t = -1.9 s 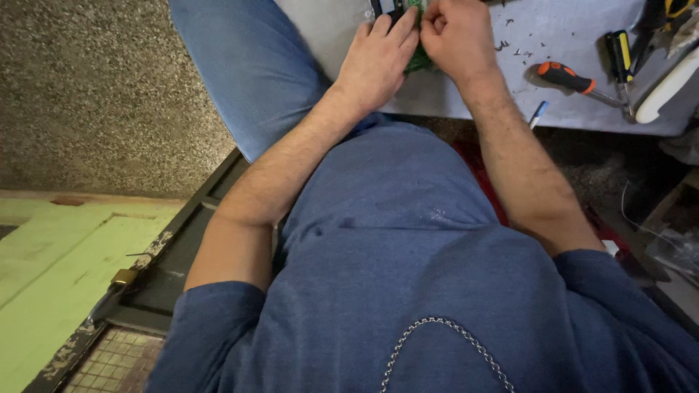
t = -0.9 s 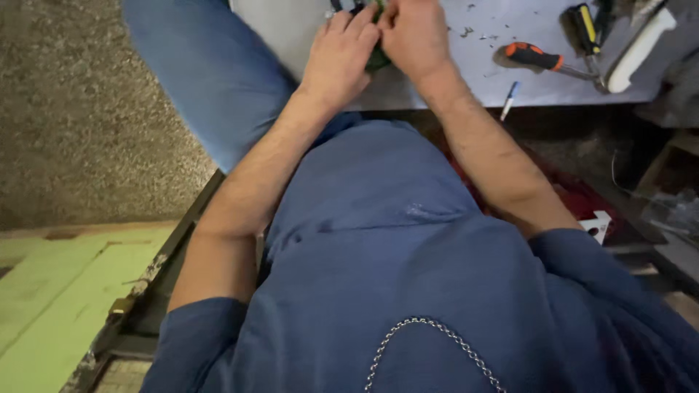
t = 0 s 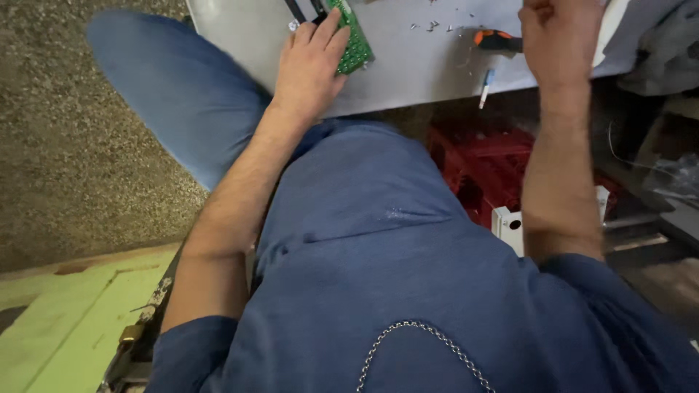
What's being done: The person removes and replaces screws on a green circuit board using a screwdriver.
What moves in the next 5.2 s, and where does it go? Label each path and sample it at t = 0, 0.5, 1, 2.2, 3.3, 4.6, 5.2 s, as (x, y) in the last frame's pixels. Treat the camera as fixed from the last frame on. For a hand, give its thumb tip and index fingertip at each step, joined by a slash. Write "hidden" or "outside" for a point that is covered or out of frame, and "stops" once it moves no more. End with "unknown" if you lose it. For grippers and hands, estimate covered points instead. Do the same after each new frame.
orange and black screwdriver: (511, 44) (511, 44) (511, 44) (380, 28) (357, 15) (386, 13) (391, 16)
right hand: (532, 6)/(536, 16) (526, 18)/(529, 9) (562, 16)/(571, 3) (363, 39)/(361, 23) (349, 18)/(365, 17) (377, 19)/(400, 26) (387, 21)/outside

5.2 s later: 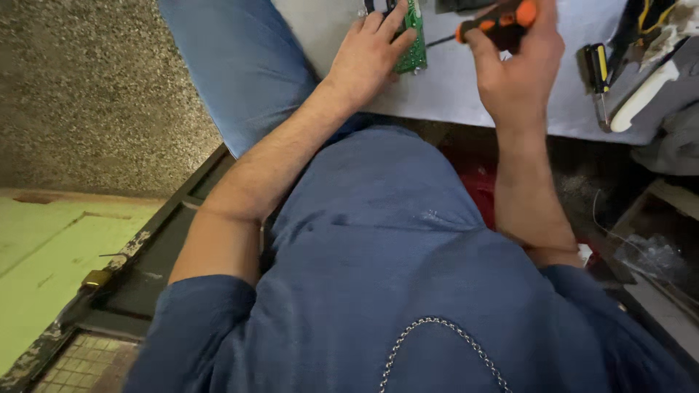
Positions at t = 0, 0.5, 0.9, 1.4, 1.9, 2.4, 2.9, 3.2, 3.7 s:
orange and black screwdriver: (482, 25) (461, 18) (458, 22) (461, 17) (459, 18) (459, 18) (445, 29) (445, 30) (438, 46)
right hand: (472, 29)/outside (460, 26)/outside (457, 31)/outside (459, 25)/outside (462, 22)/outside (459, 25)/outside (446, 44)/(453, 13) (443, 44)/(459, 14) (441, 65)/(443, 36)

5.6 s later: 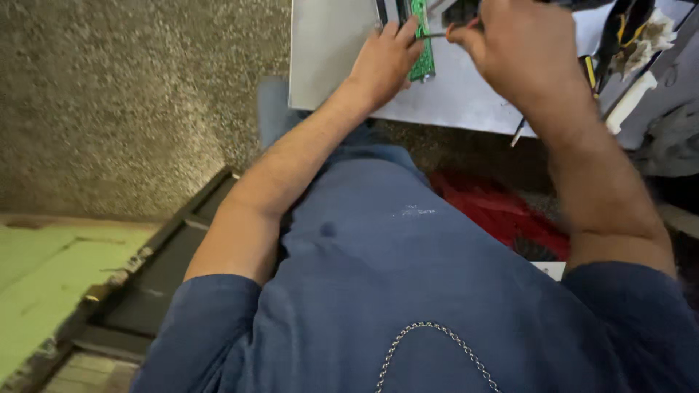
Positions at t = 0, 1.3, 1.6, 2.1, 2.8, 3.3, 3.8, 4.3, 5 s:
orange and black screwdriver: hidden (451, 25) (450, 19) (448, 20) (456, 53) (460, 19) (451, 17) (444, 15) (436, 16)
left hand: (406, 82)/(421, 41) (391, 68)/(416, 21) (379, 80)/(414, 20) (372, 74)/(412, 20) (376, 75)/(412, 22) (377, 69)/(412, 27) (379, 65)/(414, 28) (377, 70)/(414, 27) (382, 72)/(416, 27)

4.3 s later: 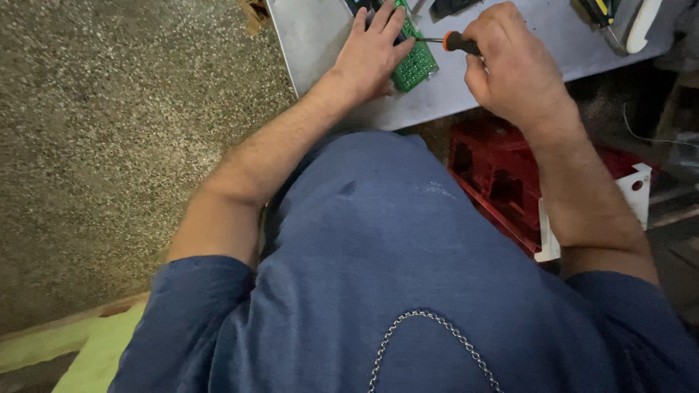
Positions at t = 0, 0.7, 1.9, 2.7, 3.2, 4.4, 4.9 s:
orange and black screwdriver: (454, 42) (444, 42) (460, 35) (494, 94) (476, 75) (440, 44) (440, 44)
left hand: (389, 90)/(412, 38) (395, 91)/(415, 38) (395, 90)/(412, 41) (429, 79)/(429, 63) (442, 88)/(442, 80) (401, 107)/(417, 78) (398, 108)/(407, 76)
right hand: (477, 59)/(470, 38) (467, 55)/(451, 51) (462, 29)/(495, 20) (495, 115)/(508, 99) (486, 82)/(505, 81) (441, 68)/(440, 64) (438, 61)/(435, 56)

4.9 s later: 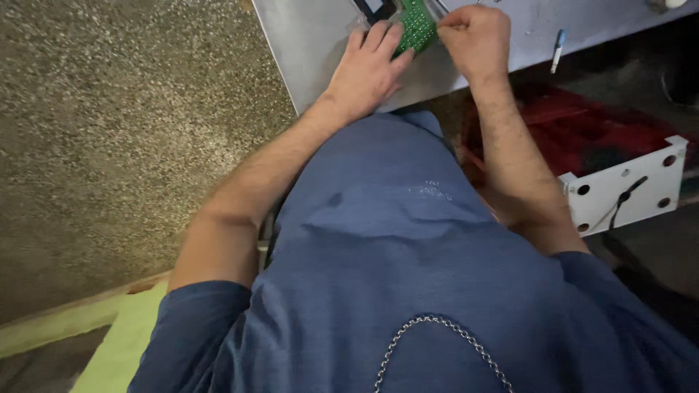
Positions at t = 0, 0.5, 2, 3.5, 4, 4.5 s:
left hand: (398, 86)/(407, 49) (401, 63)/(419, 40) (405, 55)/(417, 38) (377, 85)/(380, 71) (368, 89)/(369, 71) (378, 81)/(387, 61)

